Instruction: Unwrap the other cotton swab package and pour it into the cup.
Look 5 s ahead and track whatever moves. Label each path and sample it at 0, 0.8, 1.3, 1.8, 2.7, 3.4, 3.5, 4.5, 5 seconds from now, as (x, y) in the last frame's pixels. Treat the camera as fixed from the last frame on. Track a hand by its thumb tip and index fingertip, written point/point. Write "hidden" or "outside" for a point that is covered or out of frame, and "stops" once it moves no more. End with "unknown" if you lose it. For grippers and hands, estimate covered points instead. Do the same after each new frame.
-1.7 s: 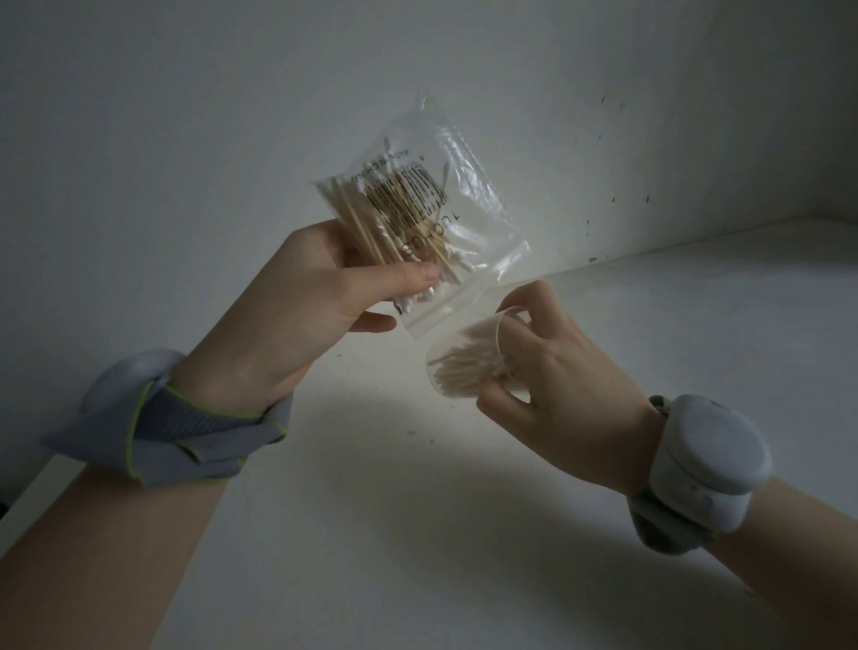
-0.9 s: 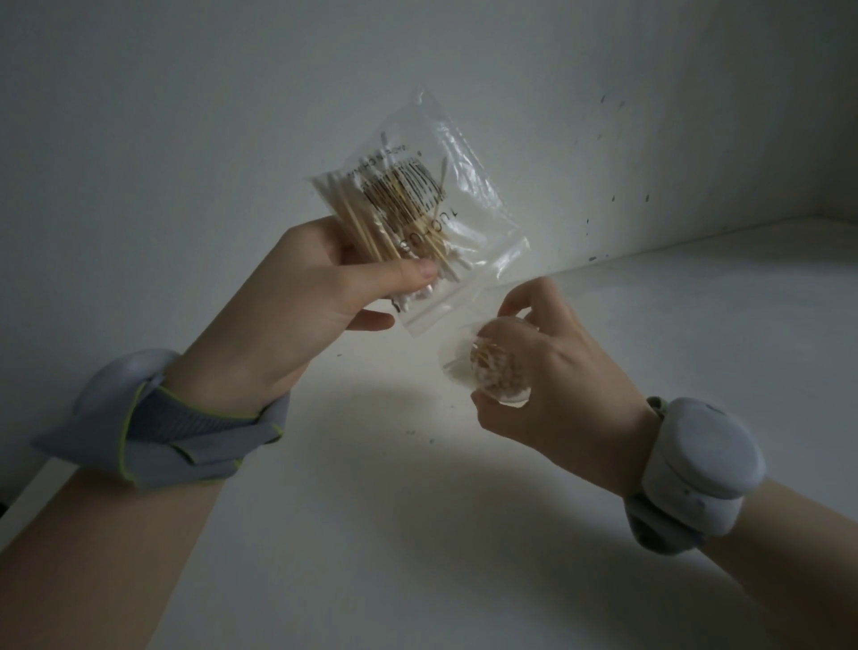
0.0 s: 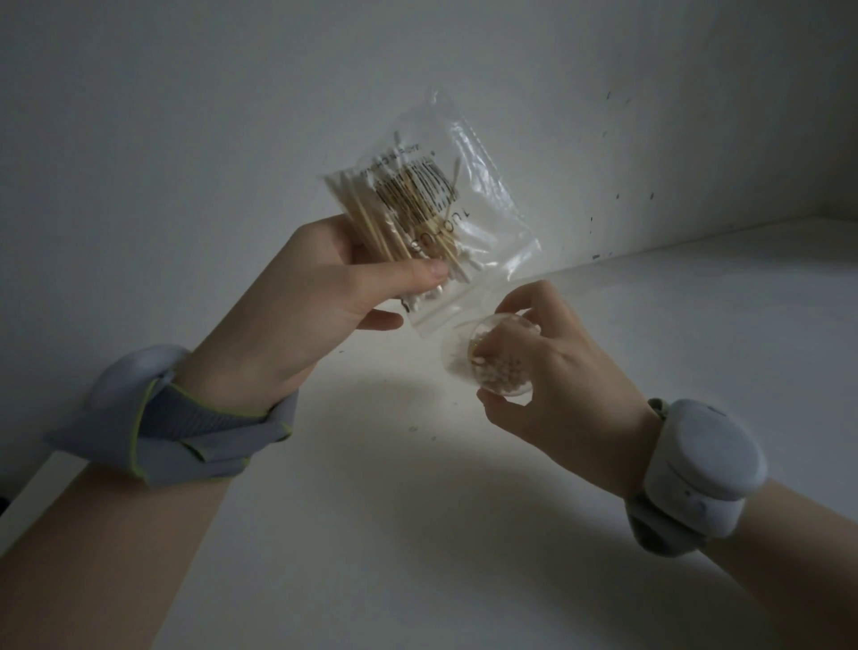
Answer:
clear plastic cotton swab bag: (430, 210) (435, 216) (431, 216) (452, 254) (433, 280) (454, 295) stops
clear plastic cup: (488, 355) (480, 349) (483, 372) (489, 407) stops
left hand: (446, 258)/(450, 253) (448, 265)/(451, 254) (445, 265)/(449, 254) (461, 292)/(466, 285) (443, 315)/(438, 299) (457, 324)/(449, 305) (457, 326)/(453, 305) (457, 325)/(451, 312) (465, 326)/(465, 309)
right hand: (482, 394)/(481, 354) (475, 371)/(478, 331) (461, 398)/(459, 313) (444, 423)/(443, 330) (461, 300)/(456, 306) (475, 328)/(469, 332) (474, 327)/(468, 334) (464, 294)/(456, 309) (458, 283)/(473, 317)

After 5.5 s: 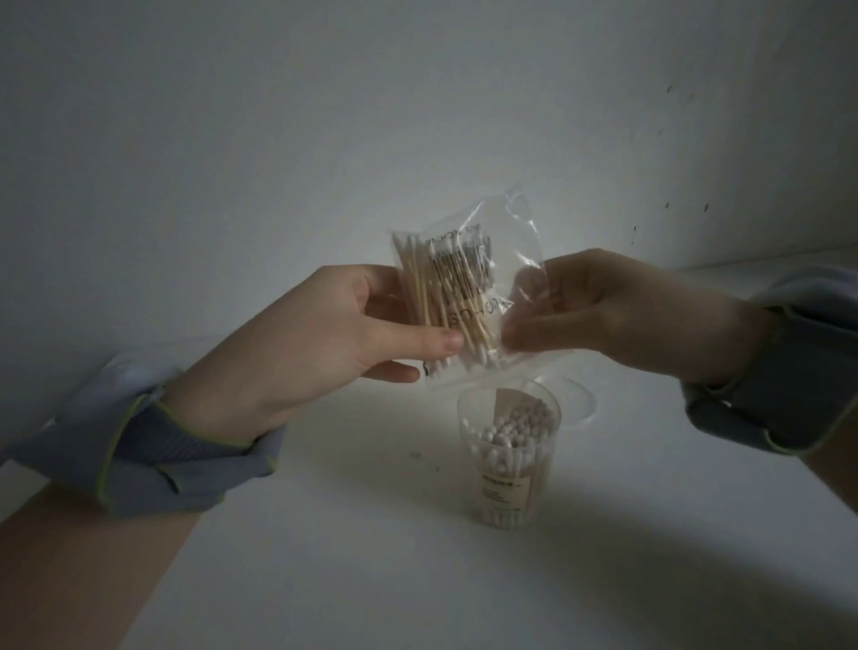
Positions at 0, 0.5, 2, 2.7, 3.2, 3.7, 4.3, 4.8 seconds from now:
clear plastic cotton swab bag: (472, 285) (472, 302) (472, 298) (479, 293) (472, 301) (474, 297) (477, 308) (455, 290)
left hand: (468, 344)/(470, 317) (467, 352)/(465, 328) (461, 363)/(464, 328) (474, 356)/(471, 327) (493, 362)/(479, 337) (481, 361)/(480, 340) (488, 377)/(481, 338) (457, 342)/(444, 316)
right hand: (507, 342)/(495, 347) (489, 369)/(488, 367) (488, 370)/(487, 372) (508, 361)/(485, 349) (492, 363)/(477, 355) (462, 357)/(458, 362) (472, 363)/(443, 364) (476, 339)/(464, 339)

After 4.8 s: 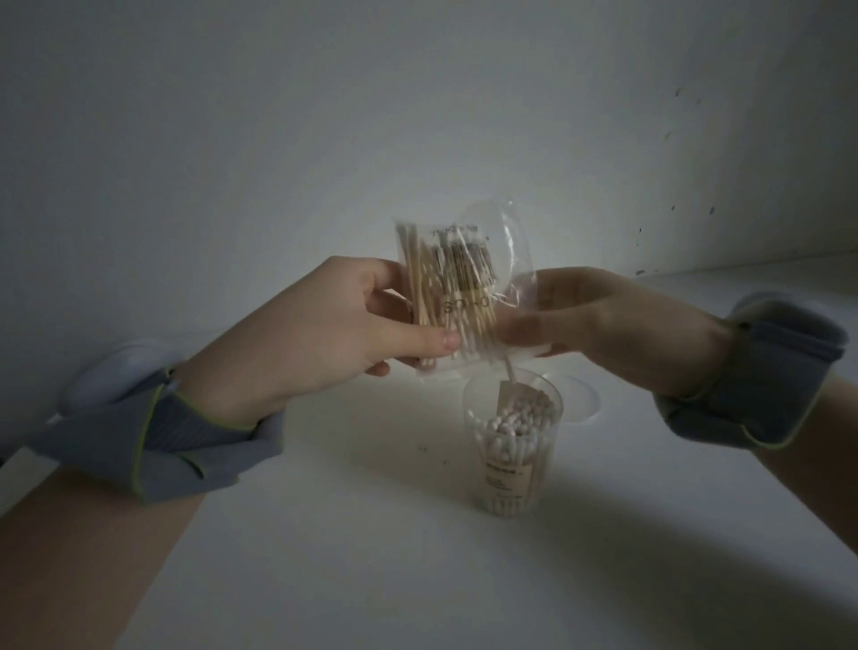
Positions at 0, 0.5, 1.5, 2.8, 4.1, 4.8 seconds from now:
clear plastic cotton swab bag: (468, 287) (481, 300) (481, 284) (481, 269) (475, 258) (471, 243)
left hand: (470, 337)/(456, 312) (486, 348)/(473, 333) (484, 331)/(474, 318) (483, 326)/(475, 308) (474, 311)/(468, 304) (468, 301)/(468, 294)
right hand: (489, 335)/(475, 335) (495, 375)/(488, 364) (530, 354)/(498, 336) (520, 340)/(501, 333) (502, 378)/(482, 367) (501, 351)/(456, 356)

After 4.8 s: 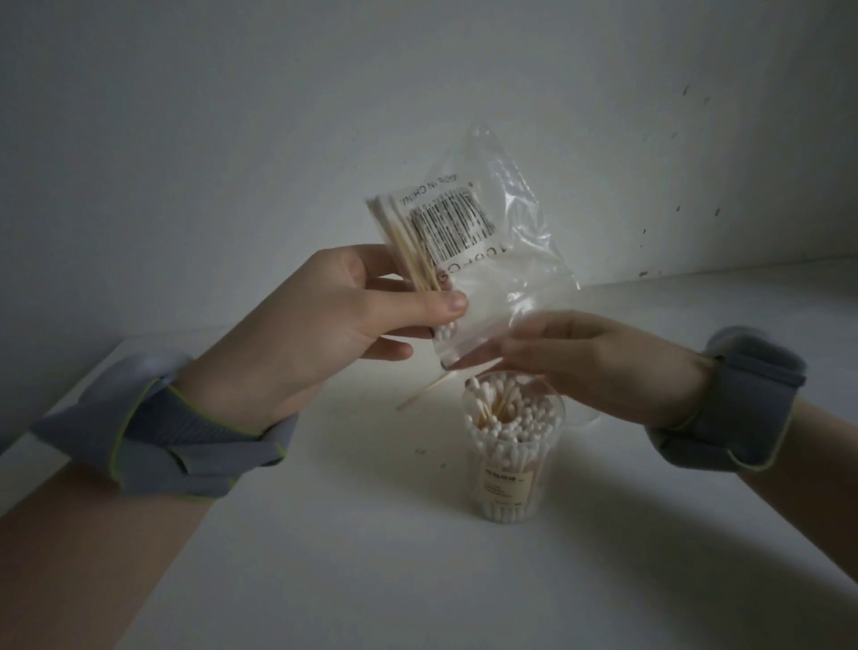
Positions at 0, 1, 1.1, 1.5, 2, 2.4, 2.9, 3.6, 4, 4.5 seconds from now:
clear plastic cotton swab bag: (472, 243) (470, 230) (460, 211) (431, 136) (442, 168) (440, 163) (438, 160) (410, 145) (417, 151) (419, 151)
clear plastic cup: (512, 449) (512, 449) (512, 444) (482, 365) (498, 318) (499, 322) (504, 325) (480, 339) (483, 386) (477, 458)
left hand: (468, 303)/(468, 295) (469, 294)/(466, 290) (463, 281)/(461, 275) (459, 243)/(437, 209) (444, 240)/(448, 223) (438, 240)/(445, 229) (453, 243)/(446, 225) (415, 217)/(425, 220) (422, 227)/(430, 228) (426, 228)/(427, 227)
right hand: (501, 353)/(455, 358) (460, 399)/(434, 369) (476, 430)/(429, 354) (445, 401)/(436, 300) (448, 363)/(475, 268) (458, 361)/(465, 265) (467, 364)/(474, 275) (448, 389)/(451, 289) (433, 429)/(434, 311) (472, 303)/(461, 303)

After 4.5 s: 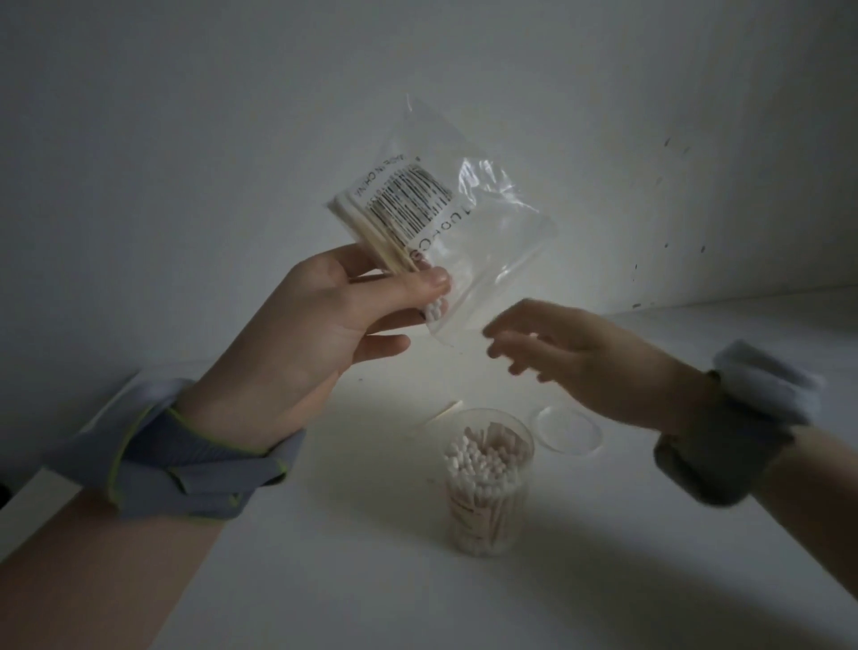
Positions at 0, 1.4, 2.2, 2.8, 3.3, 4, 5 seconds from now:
clear plastic cotton swab bag: (438, 217) (426, 217) (456, 248) (430, 225) (440, 224) (499, 289) (522, 332)
clear plastic cup: (488, 482) (488, 482) (488, 482) (495, 479) (509, 428) (523, 477) (522, 485)
single wooden cotton swab: (440, 414) (479, 439) hidden hidden hidden hidden hidden
left hand: (444, 282)/(444, 278) (432, 276)/(433, 271) (461, 300)/(458, 296) (438, 282)/(436, 274) (447, 285)/(445, 278) (499, 338)/(492, 321) (490, 389)/(484, 376)
right hand: (481, 341)/(469, 339) (461, 412)/(441, 408) (486, 501)/(462, 437) (459, 513)/(460, 416) (485, 467)/(506, 369) (474, 506)/(470, 388) (524, 394)/(534, 391)

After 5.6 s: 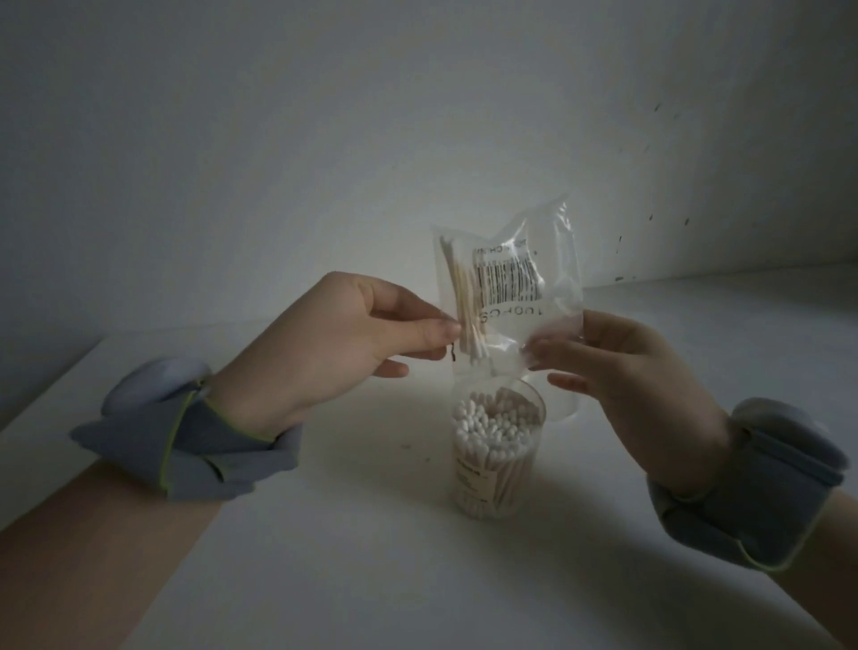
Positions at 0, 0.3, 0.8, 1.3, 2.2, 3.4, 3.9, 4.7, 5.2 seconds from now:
clear plastic cotton swab bag: (511, 292) (507, 284) (504, 289) (499, 283) (483, 283) (466, 227) (471, 233) (477, 206) (313, 182)
left hand: (465, 324)/(465, 331) (462, 320)/(466, 326) (456, 314)/(460, 324) (465, 321)/(469, 330) (448, 352)/(444, 339) (440, 310)/(433, 300) (446, 318)/(439, 305) (458, 284)/(450, 272) (277, 321)/(286, 292)
right hand: (528, 347)/(520, 348) (523, 348)/(520, 352) (526, 343)/(524, 343) (526, 340)/(517, 332) (534, 348)/(504, 325) (474, 359)/(443, 358) (479, 373)/(444, 361) (521, 285)/(488, 293) (433, 203)/(414, 237)

